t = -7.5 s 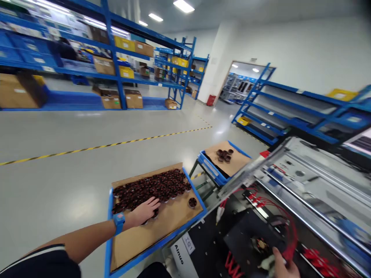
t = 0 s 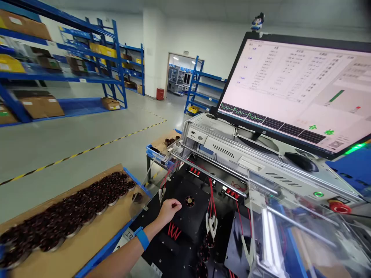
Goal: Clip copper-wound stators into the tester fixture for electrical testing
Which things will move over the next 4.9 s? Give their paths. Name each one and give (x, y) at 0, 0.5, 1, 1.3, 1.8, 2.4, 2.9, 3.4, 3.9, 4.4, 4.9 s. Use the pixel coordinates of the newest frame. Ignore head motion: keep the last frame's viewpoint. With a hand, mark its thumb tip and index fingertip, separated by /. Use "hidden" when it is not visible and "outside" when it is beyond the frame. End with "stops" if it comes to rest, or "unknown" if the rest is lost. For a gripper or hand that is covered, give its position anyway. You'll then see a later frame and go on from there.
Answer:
left hand: (181, 205)/(182, 207) (194, 194)/(196, 197) (195, 196)/(197, 199) (195, 196)/(196, 199) (196, 196)/(197, 199) (195, 195)/(197, 198) (196, 195)/(197, 198) (189, 205)/(193, 186) (190, 205)/(193, 185) (190, 204)/(193, 187) (188, 198)/(191, 192)

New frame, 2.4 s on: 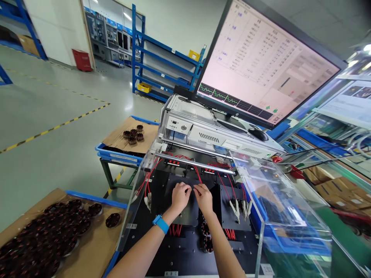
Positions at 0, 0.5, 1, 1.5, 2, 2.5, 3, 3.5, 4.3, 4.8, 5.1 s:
white test clip with red leads: (203, 205) (203, 205) (203, 205) (203, 205) (203, 205) (203, 205) (203, 205) (201, 204) (196, 203) (195, 196) (195, 196)
white test clip with red leads: (208, 206) (208, 206) (208, 206) (208, 206) (208, 206) (208, 206) (208, 206) (203, 204) (198, 210) (202, 205) (199, 202)
left hand: (190, 189)/(192, 191) (190, 189)/(191, 190) (186, 200)/(186, 181) (186, 200)/(185, 181) (187, 200)/(185, 182) (184, 195)/(185, 188) (183, 191)/(184, 193) (186, 203)/(188, 203) (191, 209)/(193, 211) stops
right hand: (196, 189)/(193, 186) (195, 189)/(191, 188) (188, 186)/(184, 188) (186, 189)/(186, 194) (187, 192)/(187, 192) (185, 192)/(188, 188) (189, 201)/(189, 205) (199, 200)/(199, 197) (195, 190)/(196, 192) (203, 185)/(202, 189) (204, 184)/(203, 187)

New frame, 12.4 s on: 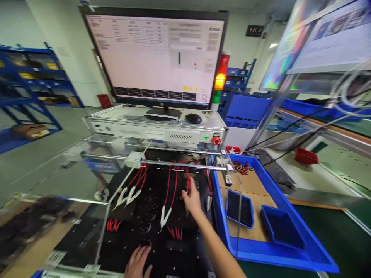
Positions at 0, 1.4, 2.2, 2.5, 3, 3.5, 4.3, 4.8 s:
left hand: (145, 264)/(149, 249) (187, 197)/(186, 197) (176, 217)/(181, 211) (175, 204)/(176, 200) (188, 195)/(187, 190) (183, 203)/(187, 192) stops

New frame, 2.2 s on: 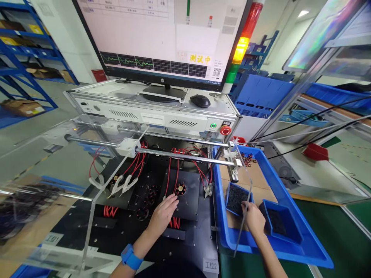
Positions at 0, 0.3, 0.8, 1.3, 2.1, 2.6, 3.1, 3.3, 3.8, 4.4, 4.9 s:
left hand: (175, 208)/(180, 202) (174, 196)/(175, 192) (188, 187)/(187, 181) (182, 194)/(187, 183) (182, 194)/(187, 183) (182, 194)/(187, 183) (182, 194)/(187, 183) (182, 194)/(187, 183) (182, 194)/(181, 174) stops
right hand: (244, 204)/(242, 205) (245, 204)/(245, 206) (236, 202)/(230, 196) (190, 179)/(191, 178) (188, 177)/(189, 178) (187, 178)/(188, 183) (191, 181)/(186, 178) (190, 181)/(187, 180) (182, 181)/(179, 185) (182, 182)/(181, 185) (180, 186)/(181, 187)

